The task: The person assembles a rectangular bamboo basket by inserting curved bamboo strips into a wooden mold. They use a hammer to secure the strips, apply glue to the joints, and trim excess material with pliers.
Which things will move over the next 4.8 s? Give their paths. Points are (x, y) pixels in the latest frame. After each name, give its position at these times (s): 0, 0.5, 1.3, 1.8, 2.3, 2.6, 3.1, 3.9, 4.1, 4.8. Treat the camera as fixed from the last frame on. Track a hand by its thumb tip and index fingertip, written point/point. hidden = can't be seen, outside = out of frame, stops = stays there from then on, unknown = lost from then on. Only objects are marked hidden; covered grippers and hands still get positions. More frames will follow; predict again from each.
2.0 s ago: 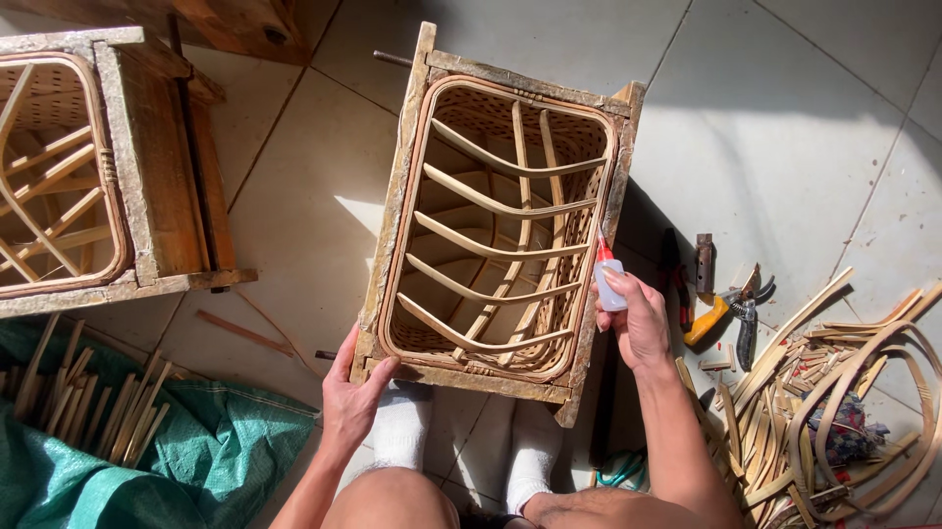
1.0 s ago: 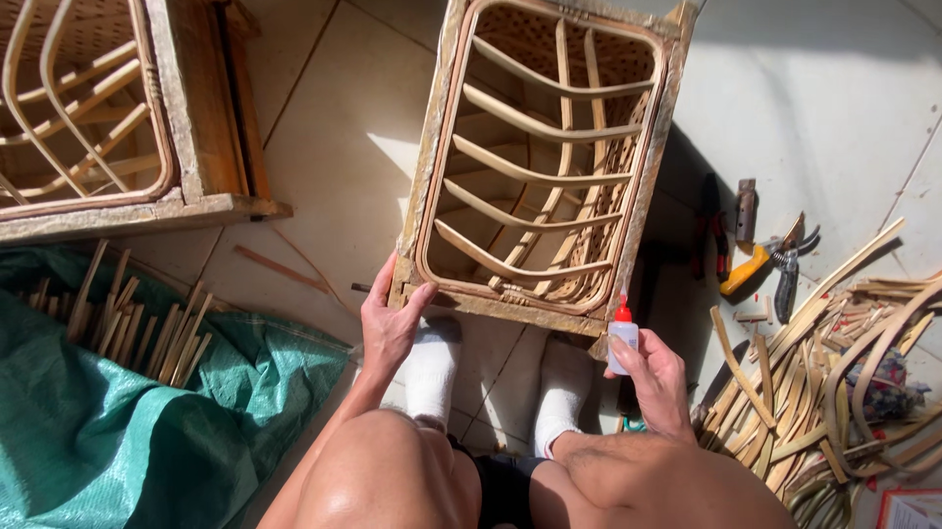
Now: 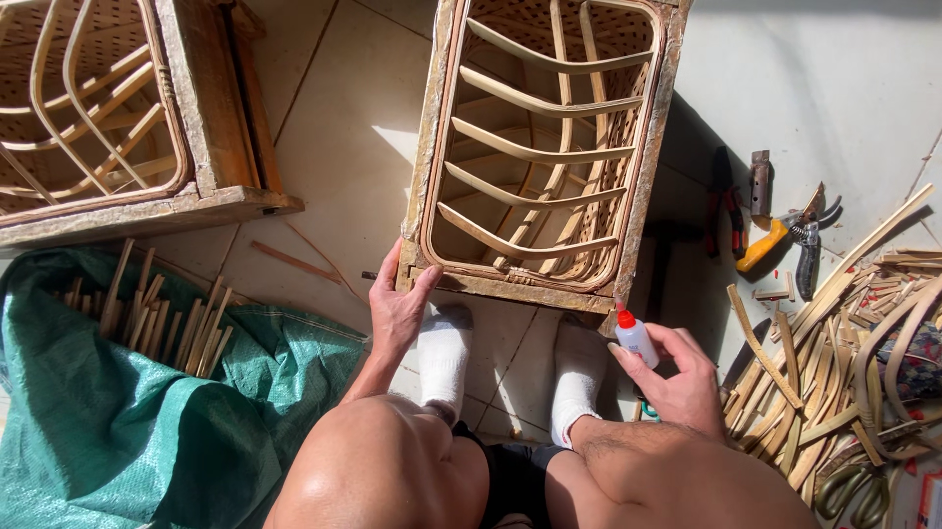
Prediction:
small glue bottle with red cap: (634, 339) (631, 312) (581, 305) (530, 285) (503, 278) (488, 278) (436, 169) (413, 115) (416, 104) outside
wooden mold with bamboo basket: (540, 140) (538, 148) (557, 140) (561, 129) (569, 119) (567, 111) (568, 118) (562, 121) (559, 118) (545, 150)
left hand: (435, 269)/(408, 235) (433, 270)/(406, 236) (430, 273)/(405, 240) (427, 271)/(406, 240) (428, 269)/(407, 238) (423, 264)/(409, 239) (421, 263)/(402, 237) stops
right hand: (621, 353)/(633, 328) (633, 329)/(639, 294) (591, 320)/(591, 285) (554, 304)/(542, 267) (524, 295)/(513, 255) (512, 293)/(502, 256) (466, 171)/(432, 152) (436, 105)/(405, 99) (441, 76)/(413, 72) outside

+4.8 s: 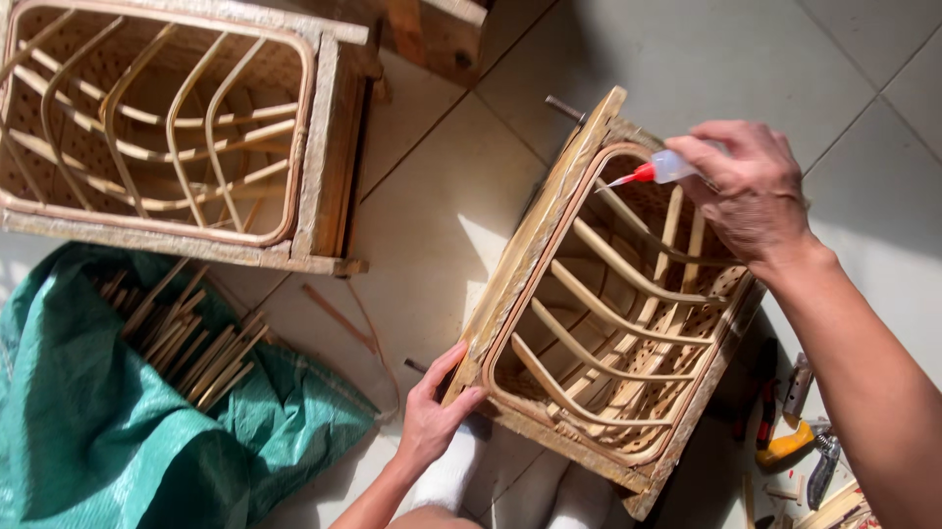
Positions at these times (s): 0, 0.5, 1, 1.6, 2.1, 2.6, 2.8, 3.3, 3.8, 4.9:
small glue bottle with red cap: (667, 168) (756, 168) (712, 192) (907, 288) (867, 337) (847, 294) stops
wooden mold with bamboo basket: (618, 306) (605, 311) (592, 315) (581, 305) (586, 303) (604, 274) (604, 274) hidden hidden (520, 190)
wooden mold with bamboo basket: (162, 129) (162, 129) (162, 129) (162, 129) (162, 129) (162, 129) (162, 129) (185, 30) outside outside
left hand: (480, 390)/(465, 347) (463, 382)/(458, 349) (457, 380)/(451, 352) (453, 379)/(449, 353) (452, 378)/(448, 354) (250, 252)/(219, 241) (135, 173)/(91, 203) (211, 125)/(165, 156) (194, 45)/(151, 91) (302, 298)/(263, 275)
right hand: (679, 170)/(672, 149) (740, 188)/(754, 152) (703, 215)/(717, 179) (857, 287)/(875, 283) (830, 321)/(853, 326) (702, 407)/(732, 384) (682, 398)/(688, 382) unknown

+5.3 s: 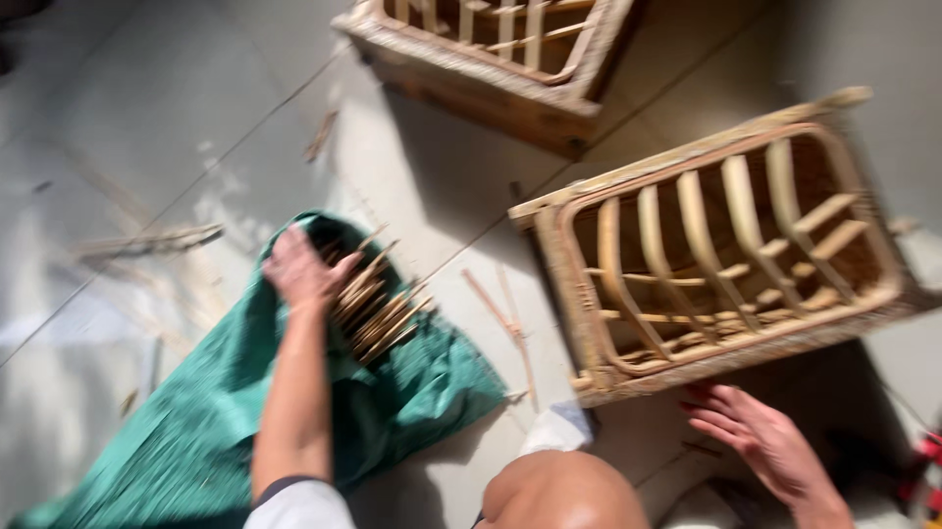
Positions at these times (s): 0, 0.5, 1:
left hand: (361, 254)/(291, 222) (394, 178)/(347, 152) (434, 211)/(396, 204)
right hand: (742, 396)/(711, 393) (758, 423)/(716, 410) (799, 421)/(751, 401)

